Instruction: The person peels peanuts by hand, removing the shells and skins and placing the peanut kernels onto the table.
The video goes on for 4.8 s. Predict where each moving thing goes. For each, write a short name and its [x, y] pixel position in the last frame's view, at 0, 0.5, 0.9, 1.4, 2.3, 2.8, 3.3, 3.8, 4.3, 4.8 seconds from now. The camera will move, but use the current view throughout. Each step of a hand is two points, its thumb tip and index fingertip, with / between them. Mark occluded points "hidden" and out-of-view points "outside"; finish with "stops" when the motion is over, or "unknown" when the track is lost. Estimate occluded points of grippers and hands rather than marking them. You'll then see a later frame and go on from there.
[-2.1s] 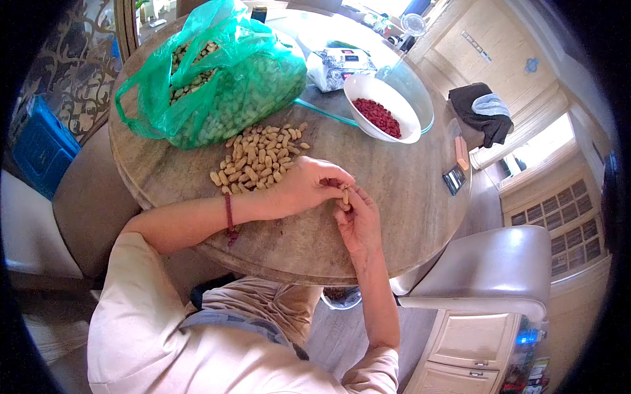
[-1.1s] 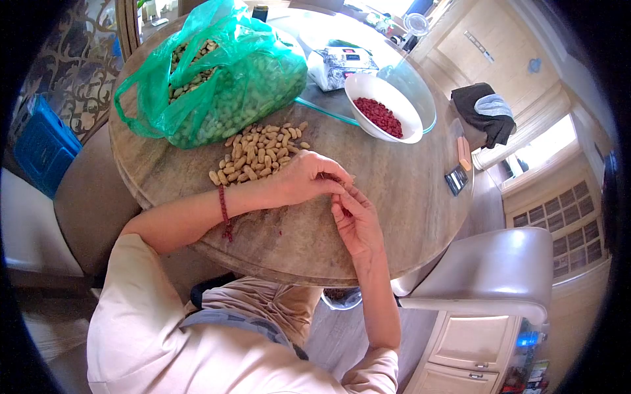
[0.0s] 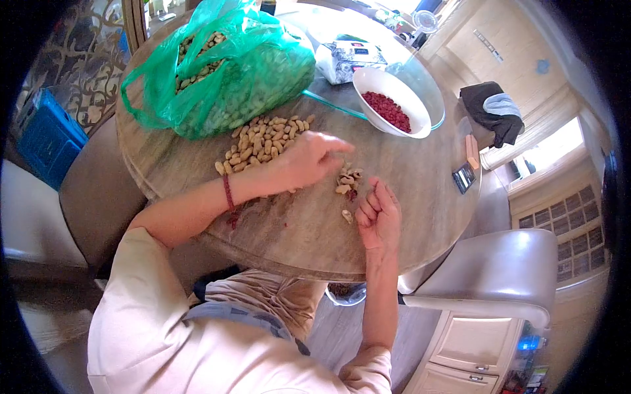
peanut pod: hidden hidden [338, 182] [355, 182] [353, 184] [354, 194] [354, 186] [350, 186] hidden hidden
left hand: [340, 162]/[352, 148] [300, 189]/[305, 180] [335, 174]/[339, 168] [346, 183]/[351, 177] [347, 192]/[357, 179] [347, 204]/[357, 192] [349, 188]/[355, 181] [341, 183]/[359, 170] [308, 150]/[304, 147] [335, 161]/[337, 159]
right hand: [381, 184]/[371, 182] [335, 194]/[331, 197] [351, 187]/[349, 184] [356, 186]/[357, 181] [353, 189]/[355, 183] [350, 196]/[356, 205] [360, 190]/[356, 188] [358, 187]/[355, 186] [356, 191]/[360, 184] [361, 189]/[362, 185]

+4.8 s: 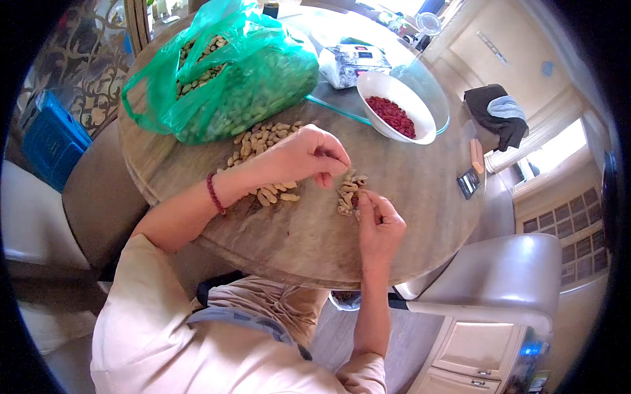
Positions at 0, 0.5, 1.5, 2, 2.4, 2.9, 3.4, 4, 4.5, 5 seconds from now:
peanut pod: [348, 172] [360, 196] [355, 200] [356, 199] [359, 198] [363, 189] [367, 187] [368, 188] [369, 191] [362, 191]
handful of red peanut kernels: hidden hidden hidden hidden hidden [359, 198] [360, 211] [361, 204] [362, 206] [367, 217]
left hand: [338, 169]/[340, 167] [352, 194]/[359, 190] [348, 210]/[359, 202] [351, 204]/[355, 196] [356, 201]/[361, 194] [357, 188]/[363, 185] [351, 187]/[365, 180] [356, 192]/[368, 186] [357, 194]/[369, 187] [356, 191]/[366, 181]
right hand: [364, 197]/[366, 193] [354, 201]/[360, 194] [364, 199]/[355, 204] [357, 198]/[353, 196] [365, 197]/[358, 199] [370, 193]/[359, 191] [373, 188]/[356, 188] [373, 192]/[360, 184] stops

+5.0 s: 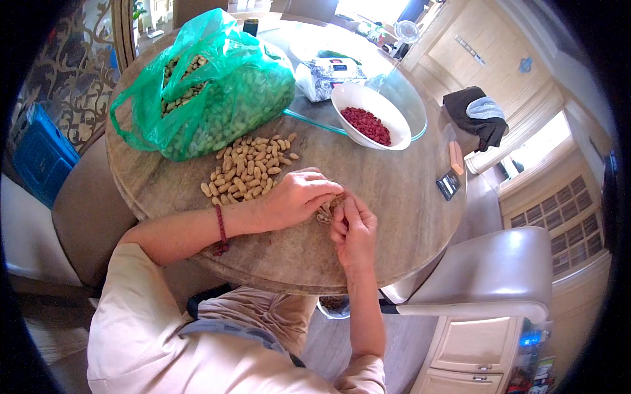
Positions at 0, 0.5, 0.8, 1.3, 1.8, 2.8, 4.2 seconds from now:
left hand: [332, 198]/[340, 188] [325, 214]/[335, 201] [316, 209]/[325, 201] [311, 221]/[326, 212] [314, 219]/[328, 211] [281, 132]/[284, 122] [314, 155]/[314, 149]
right hand: [349, 200]/[339, 189] [403, 161]/[393, 153] [420, 102]/[405, 104] [391, 138]/[376, 142] [366, 108]/[366, 104] [376, 131]/[378, 124] [320, 156]/[317, 152]

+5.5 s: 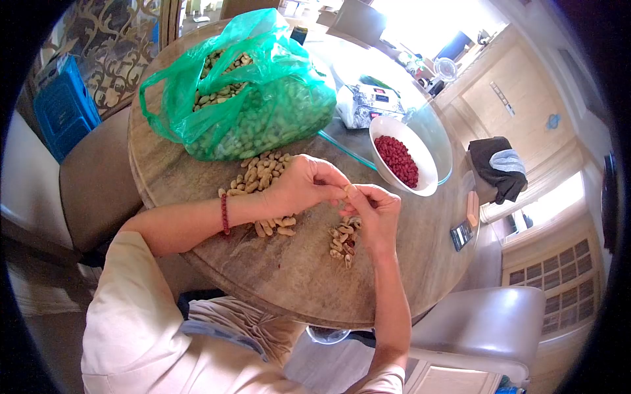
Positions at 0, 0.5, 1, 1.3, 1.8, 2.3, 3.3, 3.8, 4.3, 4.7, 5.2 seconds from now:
left hand: [344, 196]/[347, 190] [343, 190]/[346, 186] [342, 195]/[351, 185] [319, 179]/[329, 170] [308, 182]/[307, 177] [330, 195]/[336, 185] [345, 190]/[346, 187] [343, 189]/[343, 190] [337, 192]/[343, 187] [337, 186]/[339, 185] [337, 192]/[347, 178]
right hand: [352, 187]/[347, 189] [352, 185]/[346, 189] [350, 187]/[343, 190] [349, 214]/[354, 212] [353, 211]/[354, 204] [353, 195]/[355, 187] [348, 195]/[352, 189] [345, 196]/[347, 192] stops

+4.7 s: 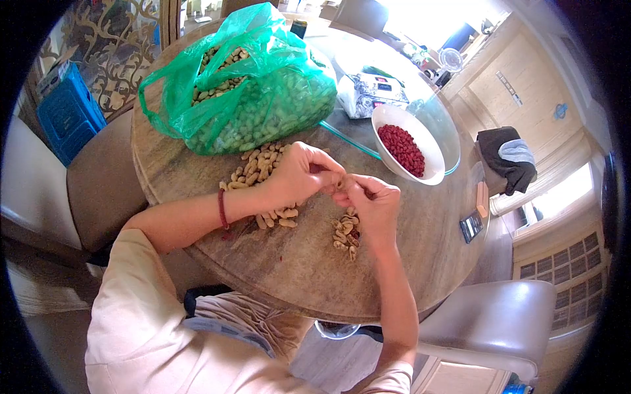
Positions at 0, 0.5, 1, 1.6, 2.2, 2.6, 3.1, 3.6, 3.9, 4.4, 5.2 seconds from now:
peanut pod: hidden hidden hidden [339, 177] [349, 177] [352, 178] [353, 181] [349, 180] [346, 183] [346, 180] hidden
left hand: [337, 175]/[340, 175] [338, 181]/[348, 167] [312, 166]/[315, 163] [335, 179]/[341, 172] [349, 187]/[356, 173] [348, 182]/[356, 174] [346, 182]/[351, 180] [346, 184]/[352, 176] [342, 188]/[349, 181] [341, 179]/[347, 172] [308, 187]/[311, 183]
right hand: [349, 181]/[343, 180] [349, 183]/[345, 183] [359, 222]/[365, 217] [365, 187]/[367, 184] [354, 184]/[349, 181] [359, 182]/[351, 180] [354, 184]/[350, 187] [356, 181]/[353, 178] [351, 184]/[348, 181] [353, 180]/[348, 178] [358, 208]/[363, 199]

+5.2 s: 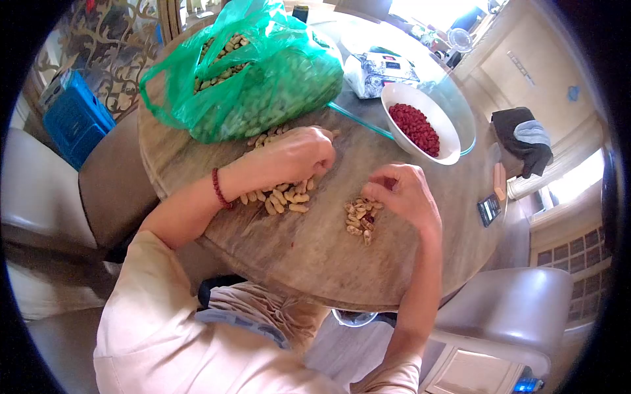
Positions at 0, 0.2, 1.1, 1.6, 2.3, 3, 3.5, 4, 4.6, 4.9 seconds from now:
peanut pod: hidden [356, 163] [363, 170] [357, 167] [357, 155] [357, 145] [346, 193] stops
left hand: [317, 170]/[321, 165] [344, 168]/[345, 166] [357, 183]/[370, 166] [353, 172]/[363, 164] [351, 154]/[358, 142] [349, 147]/[356, 135] [336, 149]/[344, 140] [317, 155]/[324, 153] [354, 152]/[356, 149] [356, 160]/[359, 156]
right hand: [371, 190]/[376, 180] [369, 174]/[371, 163] [359, 174]/[366, 174] [358, 162]/[351, 166] [368, 153]/[357, 153] [379, 153]/[369, 145] [394, 149]/[386, 147] [384, 153]/[378, 151] [360, 161]/[360, 155] [365, 159]/[366, 148]

